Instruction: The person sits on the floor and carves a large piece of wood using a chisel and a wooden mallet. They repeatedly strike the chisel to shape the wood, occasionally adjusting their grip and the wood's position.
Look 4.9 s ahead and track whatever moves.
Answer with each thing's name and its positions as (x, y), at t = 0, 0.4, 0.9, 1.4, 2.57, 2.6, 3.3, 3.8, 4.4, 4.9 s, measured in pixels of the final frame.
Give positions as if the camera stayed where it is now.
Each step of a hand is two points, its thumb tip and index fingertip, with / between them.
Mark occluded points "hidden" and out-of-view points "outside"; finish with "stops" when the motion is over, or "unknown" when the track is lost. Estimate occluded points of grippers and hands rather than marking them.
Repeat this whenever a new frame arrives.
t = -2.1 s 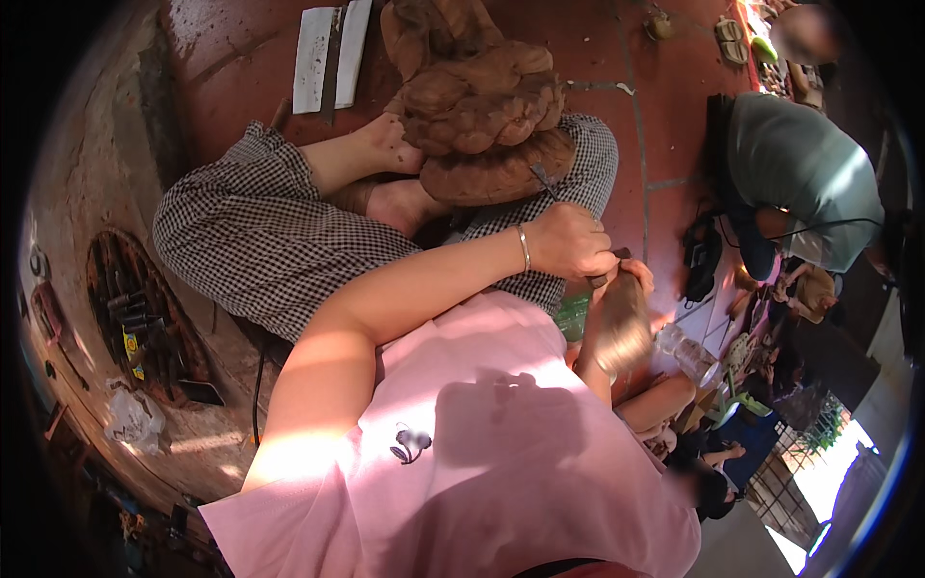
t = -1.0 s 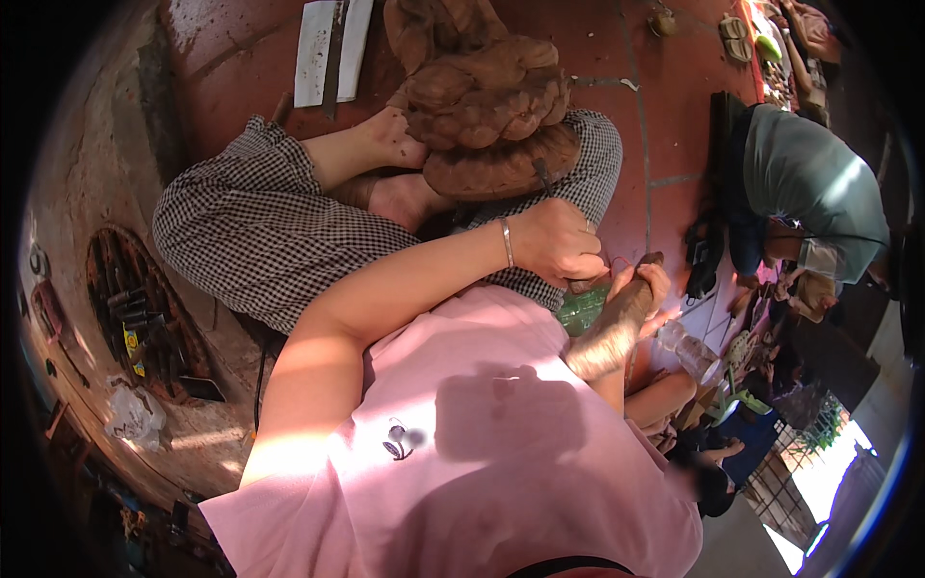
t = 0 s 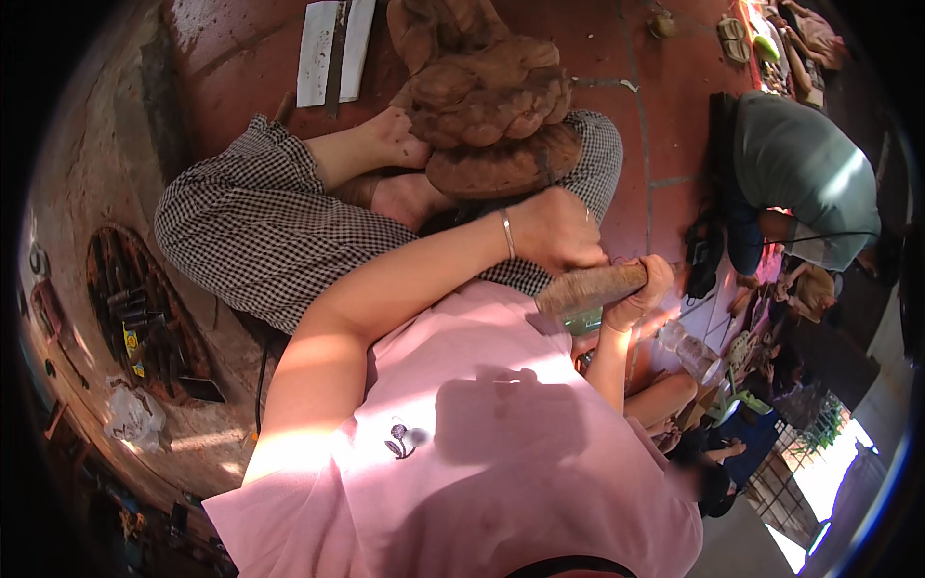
wooden mallet: (594, 288) (633, 314) (635, 329) (624, 319) (628, 309) (631, 309) (615, 299) (617, 300) (582, 202) (566, 173)
left hand: (595, 266)/(569, 252) (609, 280)/(581, 268) (606, 271)/(573, 262) (608, 264)/(577, 253) (609, 264)/(580, 253) (608, 269)/(582, 257) (609, 268)/(582, 259) (615, 251)/(579, 244) (489, 205)/(526, 151) (488, 206)/(513, 155)
right hand: (632, 264)/(644, 262) (633, 262)/(648, 264) (636, 265)/(653, 270) (636, 259)/(653, 263) (634, 255)/(649, 256) (634, 253)/(650, 256) (642, 259)/(657, 258) (638, 254)/(654, 253) (556, 223)/(574, 213) (549, 195)/(559, 199)

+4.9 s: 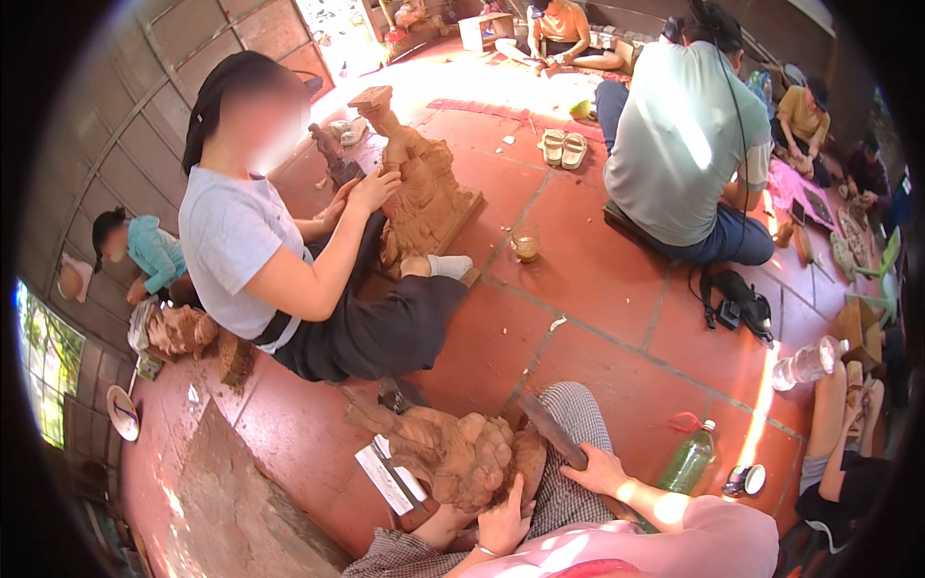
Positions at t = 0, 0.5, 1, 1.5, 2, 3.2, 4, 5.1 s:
wooden mallet: (564, 444) (559, 446) (568, 443) (577, 437) stops
left hand: (533, 507)/(518, 475) (529, 513)/(515, 482) (537, 505)/(520, 472) (534, 502)/(515, 468) (541, 492)/(531, 459) (530, 501)/(520, 465) stops
right hand: (561, 471)/(578, 456) (558, 472)/(574, 459) (563, 466)/(578, 448) (568, 455)/(575, 450) stops

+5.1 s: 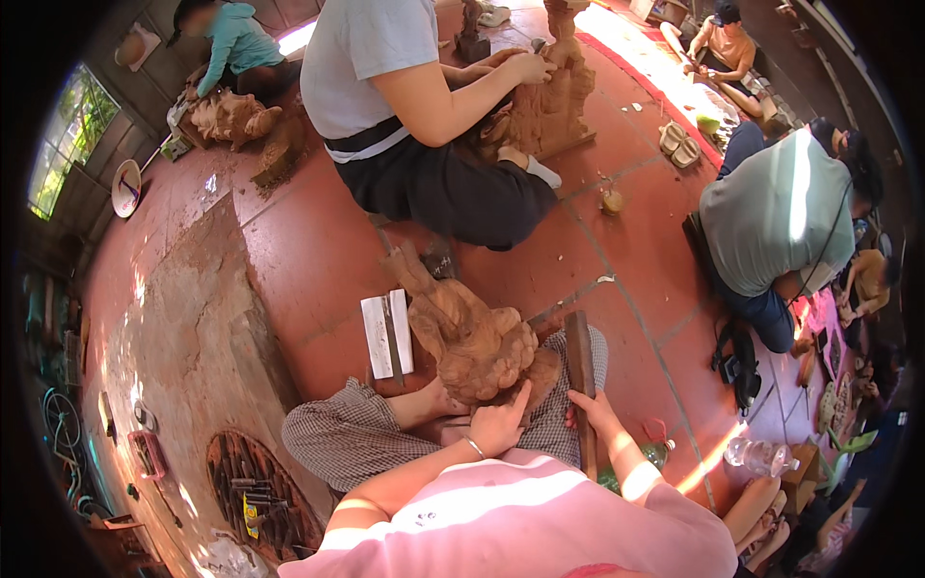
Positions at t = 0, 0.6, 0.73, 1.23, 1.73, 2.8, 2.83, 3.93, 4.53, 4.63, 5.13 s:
wooden mallet: (582, 380) (730, 269) (735, 242) (592, 386) (605, 383) (638, 475) (641, 476) (627, 473) (631, 462) (632, 465) (612, 474)
metal chisel with wooden handle: hidden (482, 264) (445, 183) (525, 427) (564, 426) (559, 427) (560, 426) (562, 424) (555, 428) (553, 429) (544, 435)
left hand: (519, 425)/(527, 379) (567, 268)/(559, 247) (512, 202)/(506, 213) (533, 429)/(533, 421) (596, 458)/(589, 455) (584, 461)/(578, 452) (586, 459)/(580, 451) (589, 457)/(579, 446) (582, 459)/(574, 451) (577, 462)/(570, 454) (554, 471)/(551, 459)
right hand: (571, 391)/(572, 397) (703, 304)/(683, 258) (706, 270)/(691, 234) (583, 378)/(572, 382) (593, 398)/(594, 390) (632, 441)/(642, 435) (632, 441)/(643, 434) (620, 444)/(632, 435) stops

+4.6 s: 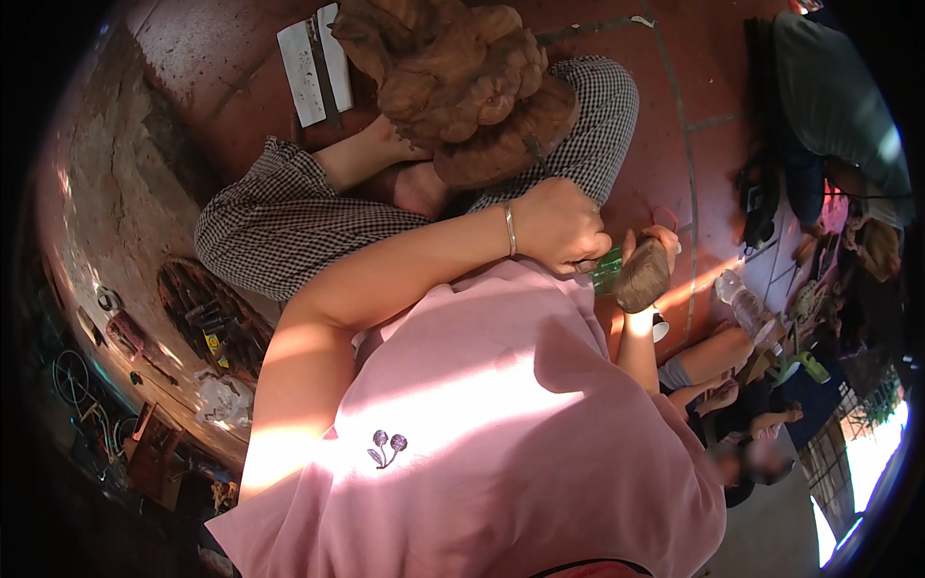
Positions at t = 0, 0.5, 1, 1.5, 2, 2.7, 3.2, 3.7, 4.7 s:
wooden mallet: (643, 273) (620, 279) (611, 268) (610, 285) (609, 287) (602, 274) (598, 245) (613, 240) (623, 296)
metal chisel with wooden handle: (556, 201) (542, 206) (530, 204) (507, 208) (510, 202) (520, 197) (518, 180) (522, 173) (535, 205)
left hand: (585, 259)/(577, 245) (550, 263)/(548, 245) (529, 262)/(527, 241) (518, 264)/(518, 246) (517, 255)/(518, 238) (522, 252)/(527, 233) (523, 242)/(527, 227) (522, 233)/(525, 216) (568, 258)/(540, 244)

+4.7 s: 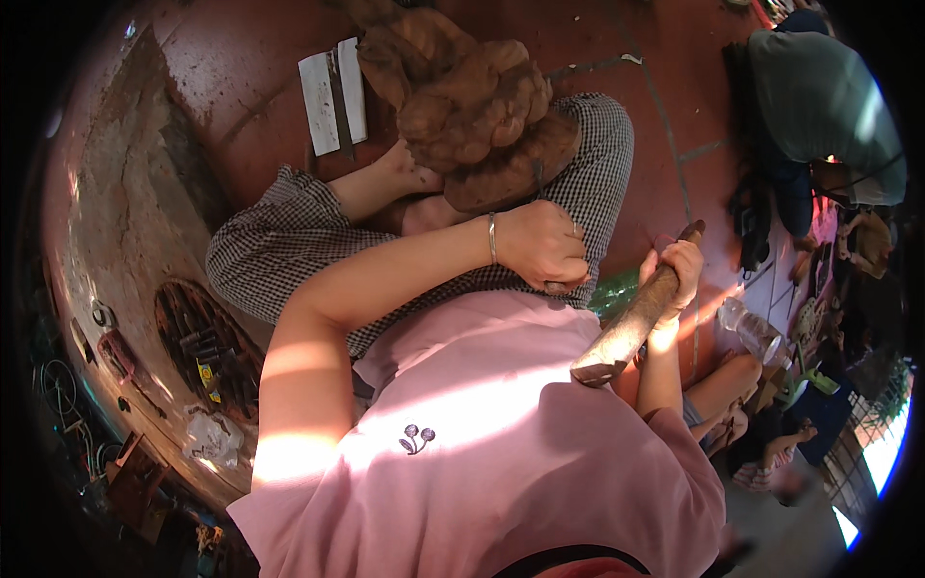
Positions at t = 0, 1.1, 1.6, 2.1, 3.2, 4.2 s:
wooden mallet: (636, 315) (630, 277) (632, 275) (638, 280) (639, 280) (645, 275)
metal chisel with wooden handle: (546, 225) (545, 219) (543, 216) (555, 222) (559, 216) (573, 209)
left hand: (581, 277)/(553, 263) (580, 269)/(552, 256) (579, 266)/(553, 254) (578, 276)/(560, 262) (610, 257)/(575, 251) (634, 246)/(604, 243)
right hand: (652, 248)/(668, 253) (666, 246)/(676, 241) (667, 243)/(676, 242) (673, 239)/(684, 243) stops

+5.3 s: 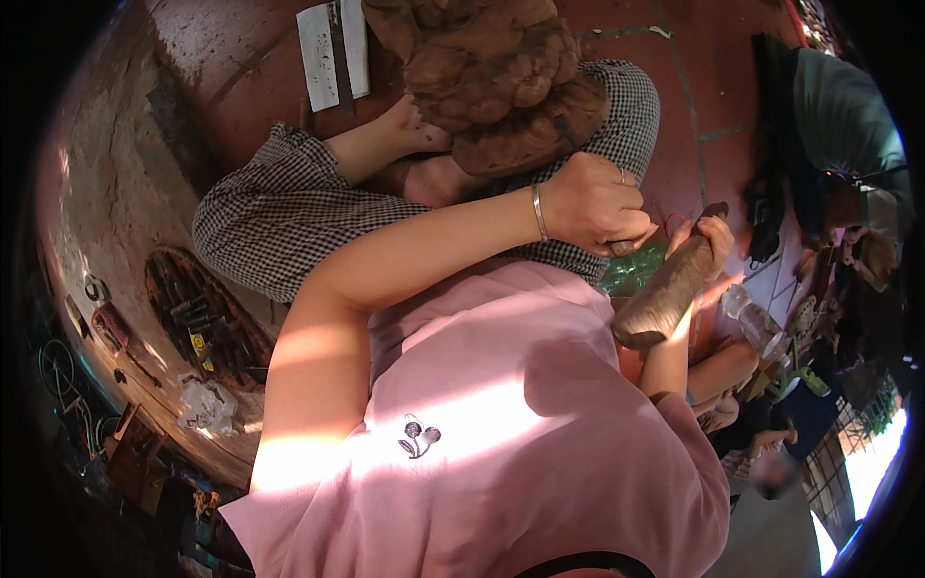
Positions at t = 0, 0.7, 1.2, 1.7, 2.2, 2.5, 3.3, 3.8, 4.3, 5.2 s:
wooden mallet: (669, 289) (669, 293) (650, 259) (666, 286) (672, 293) (650, 261) (627, 255) hidden hidden hidden
metal chisel with wooden handle: (588, 185) (580, 187) (576, 183) (577, 193) (582, 183) (579, 180) (513, 162) (613, 207) (613, 161) (599, 168)
left hand: (648, 229)/(607, 223) (634, 244)/(600, 232) (627, 227)/(588, 218) (629, 249)/(592, 237) (641, 229)/(598, 223) (634, 220)/(593, 215) (542, 190)/(549, 117) (657, 281)/(671, 270) (667, 247)/(664, 215) (658, 257)/(653, 226)
right hand: (685, 221)/(705, 221) (692, 221)/(710, 230) (692, 221)/(703, 224) (687, 222)/(704, 229) (691, 218)/(708, 227) (685, 219)/(699, 221) (635, 190)/(638, 190) (637, 177)/(659, 157) (588, 170)/(589, 133) (583, 169)/(586, 135)

